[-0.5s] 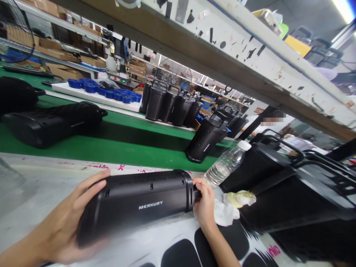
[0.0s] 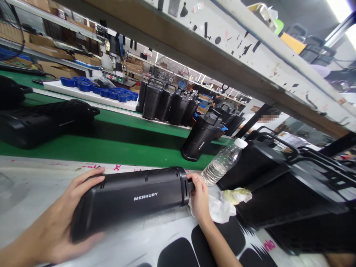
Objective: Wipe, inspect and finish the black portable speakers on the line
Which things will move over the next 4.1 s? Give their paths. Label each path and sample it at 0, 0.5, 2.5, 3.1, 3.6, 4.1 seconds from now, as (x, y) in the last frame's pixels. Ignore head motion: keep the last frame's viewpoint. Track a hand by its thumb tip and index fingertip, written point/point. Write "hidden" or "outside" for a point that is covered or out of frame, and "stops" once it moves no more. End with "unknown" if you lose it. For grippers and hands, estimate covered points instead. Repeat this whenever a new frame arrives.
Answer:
black portable speaker: (133, 199) (131, 195) (136, 131) (130, 130) stops
black portable speaker: (199, 137) (199, 137) (199, 137) (199, 137) (183, 130) (130, 183)
left hand: (101, 218)/(101, 180) (103, 210)/(102, 172) (142, 147)/(144, 133) (197, 145)/(173, 121) (180, 132)/(163, 118) (114, 155)/(116, 159)
right hand: (193, 174)/(186, 180) (194, 172)/(184, 169) (170, 185)/(166, 182) (173, 185)/(172, 173) (199, 171)/(188, 165) (195, 171)/(182, 171)

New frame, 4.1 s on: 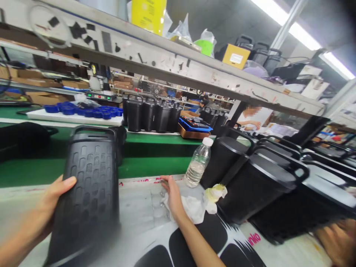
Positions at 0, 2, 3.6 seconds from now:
black portable speaker: (89, 197) (132, 211) (78, 194)
left hand: (78, 173)/(88, 177) (99, 215)/(110, 196) (115, 194)/(99, 141)
right hand: (171, 176)/(161, 178) (171, 181)/(152, 188) (138, 228)/(143, 251)

